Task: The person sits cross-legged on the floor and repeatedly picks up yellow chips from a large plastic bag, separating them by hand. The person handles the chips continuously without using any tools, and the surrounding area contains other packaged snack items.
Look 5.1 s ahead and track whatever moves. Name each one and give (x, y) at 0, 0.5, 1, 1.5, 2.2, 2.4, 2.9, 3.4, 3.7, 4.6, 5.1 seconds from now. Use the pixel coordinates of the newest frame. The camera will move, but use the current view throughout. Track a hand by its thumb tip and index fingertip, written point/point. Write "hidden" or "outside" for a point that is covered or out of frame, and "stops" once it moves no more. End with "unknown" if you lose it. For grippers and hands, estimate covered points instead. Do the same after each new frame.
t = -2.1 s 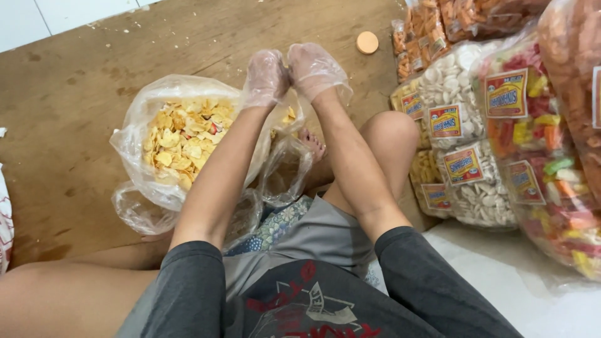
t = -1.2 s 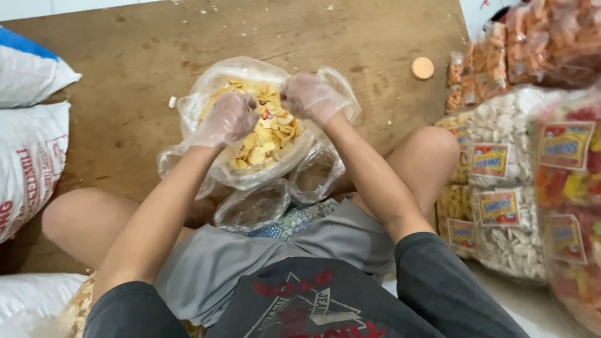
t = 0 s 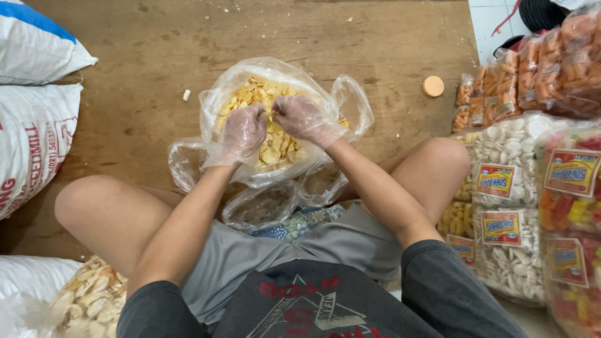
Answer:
yellow chip: (268, 114) (272, 106) (273, 98) (271, 97) (271, 100) (271, 100) (270, 106) (275, 109) hidden hidden hidden
left hand: (267, 120)/(268, 120) (263, 105)/(271, 104) (267, 104)/(267, 97) (265, 102)/(267, 97) (265, 107)/(267, 102) (266, 109)/(268, 105) (265, 115)/(269, 113) (263, 119)/(267, 122) (272, 127)/(272, 128) (307, 99)/(309, 98) (361, 88)/(359, 90)
right hand: (273, 119)/(275, 118) (275, 102)/(276, 95) (279, 95)/(279, 89) (272, 100)/(274, 92) (274, 103)/(275, 96) (274, 103)/(275, 94) (273, 114)/(274, 105) (278, 116)/(278, 110) (290, 121)/(290, 117) (362, 95)/(351, 95) (374, 95)/(369, 95)

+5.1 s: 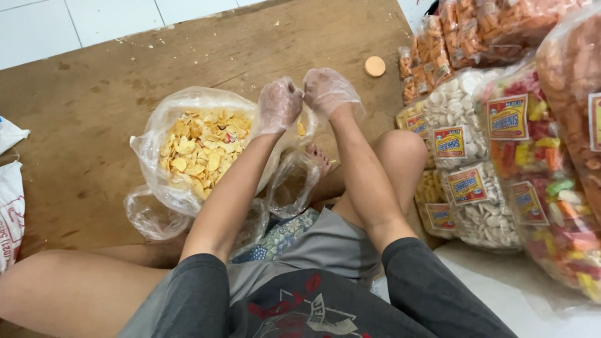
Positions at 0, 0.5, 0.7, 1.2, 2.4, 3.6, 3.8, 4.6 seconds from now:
yellow chip: hidden hidden hidden hidden hidden (180, 129) (187, 133) (250, 102)
left hand: (293, 93)/(293, 95) (256, 103)/(255, 104) (227, 135)/(227, 134) (209, 171)/(212, 164) (210, 164)/(214, 163) (178, 134)/(169, 129) (180, 132)/(168, 127) (254, 108)/(247, 105)
right hand: (306, 98)/(302, 99) (281, 105)/(282, 105) (247, 127)/(251, 126) (231, 163)/(231, 158) (222, 163)/(222, 155) (200, 126)/(200, 116) (194, 134)/(191, 126) (273, 99)/(274, 99)

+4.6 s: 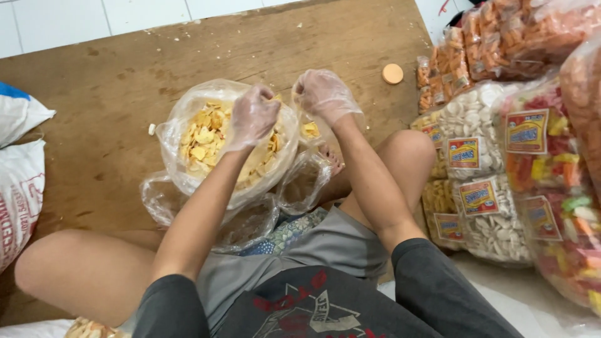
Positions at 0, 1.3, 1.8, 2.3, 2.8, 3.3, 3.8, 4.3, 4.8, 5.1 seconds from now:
yellow chip: hidden hidden hidden hidden hidden (223, 147) (230, 143) (275, 111) (311, 81) hidden
left hand: (280, 105)/(273, 101) (274, 87)/(276, 93) (207, 173)/(213, 164) (200, 171)/(208, 172) (200, 169)/(208, 170) (200, 159)/(210, 153) (210, 149)/(214, 147) (255, 114)/(258, 120) (304, 94)/(303, 93) (315, 84)/(312, 89)
right hand: (300, 97)/(301, 97) (308, 88)/(310, 88) (249, 166)/(249, 158) (240, 174)/(240, 165) (230, 180)/(235, 170) (230, 155)/(233, 148) (235, 145)/(232, 142) (275, 113)/(274, 109) (317, 84)/(317, 87) (324, 81)/(325, 86)

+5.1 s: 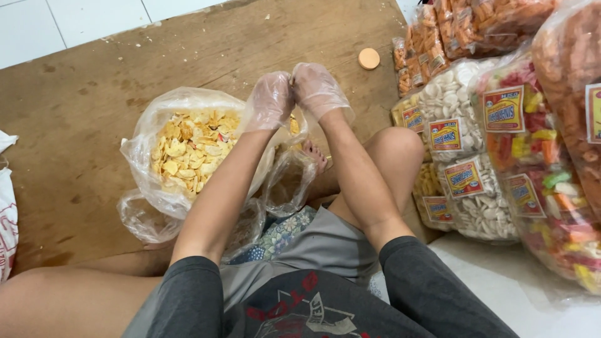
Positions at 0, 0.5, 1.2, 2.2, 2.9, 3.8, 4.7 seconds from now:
yellow chip: hidden hidden hidden hidden hidden (208, 161) (255, 105)
left hand: (289, 86)/(287, 91) (281, 94)/(281, 99) (221, 169)/(214, 165) (201, 183)/(206, 178) (195, 186)/(197, 188) (189, 186)/(195, 189) (235, 125)/(236, 119)
right hand: (298, 80)/(301, 85) (314, 83)/(311, 82) (234, 146)/(245, 146) (229, 171)/(231, 172) (222, 165)/(230, 170) (228, 167)/(233, 171) (261, 105)/(255, 106)

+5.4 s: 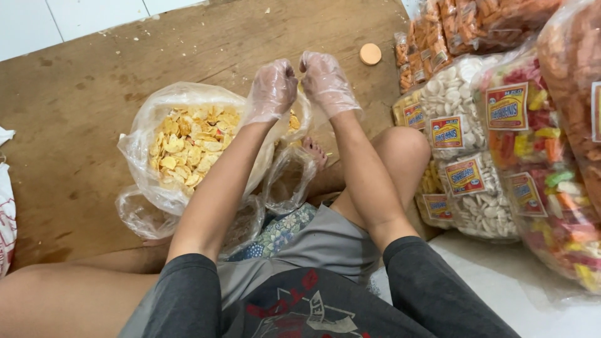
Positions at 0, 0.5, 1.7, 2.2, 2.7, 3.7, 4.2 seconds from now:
left hand: (286, 78)/(290, 81) (283, 80)/(288, 81) (195, 171)/(197, 157) (192, 176)/(199, 167) (197, 176)/(202, 169) (207, 172)/(208, 167) (211, 172)/(209, 177)
right hand: (313, 76)/(305, 71) (316, 73)/(307, 70) (225, 149)/(224, 146) (231, 155)/(230, 153) (214, 168)/(221, 164) (219, 162)/(222, 162) (220, 163)/(224, 160)

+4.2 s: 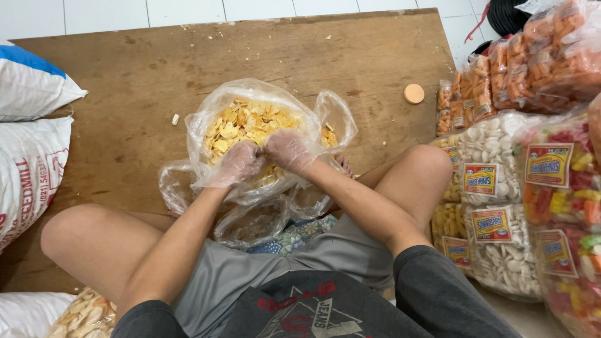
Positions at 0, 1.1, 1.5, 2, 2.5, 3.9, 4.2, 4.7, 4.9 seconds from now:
yellow chip: hidden hidden (262, 148) (276, 127) (344, 102) (289, 119) (264, 143) hidden hidden
left hand: (264, 162)/(260, 166) (254, 158)/(256, 160) (255, 160)/(256, 162) (270, 140)/(268, 129) (327, 105)/(327, 104) (285, 127)/(285, 125) (263, 153)/(261, 146) (254, 154)/(258, 161) (255, 156)/(257, 163)
right hand: (274, 156)/(277, 154) (277, 150)/(282, 153) (281, 151)/(283, 153) (290, 135)/(293, 132) (351, 101)/(354, 101) (298, 128)/(303, 127) (279, 155)/(282, 148) (278, 152)/(279, 151) (277, 145)/(273, 141)

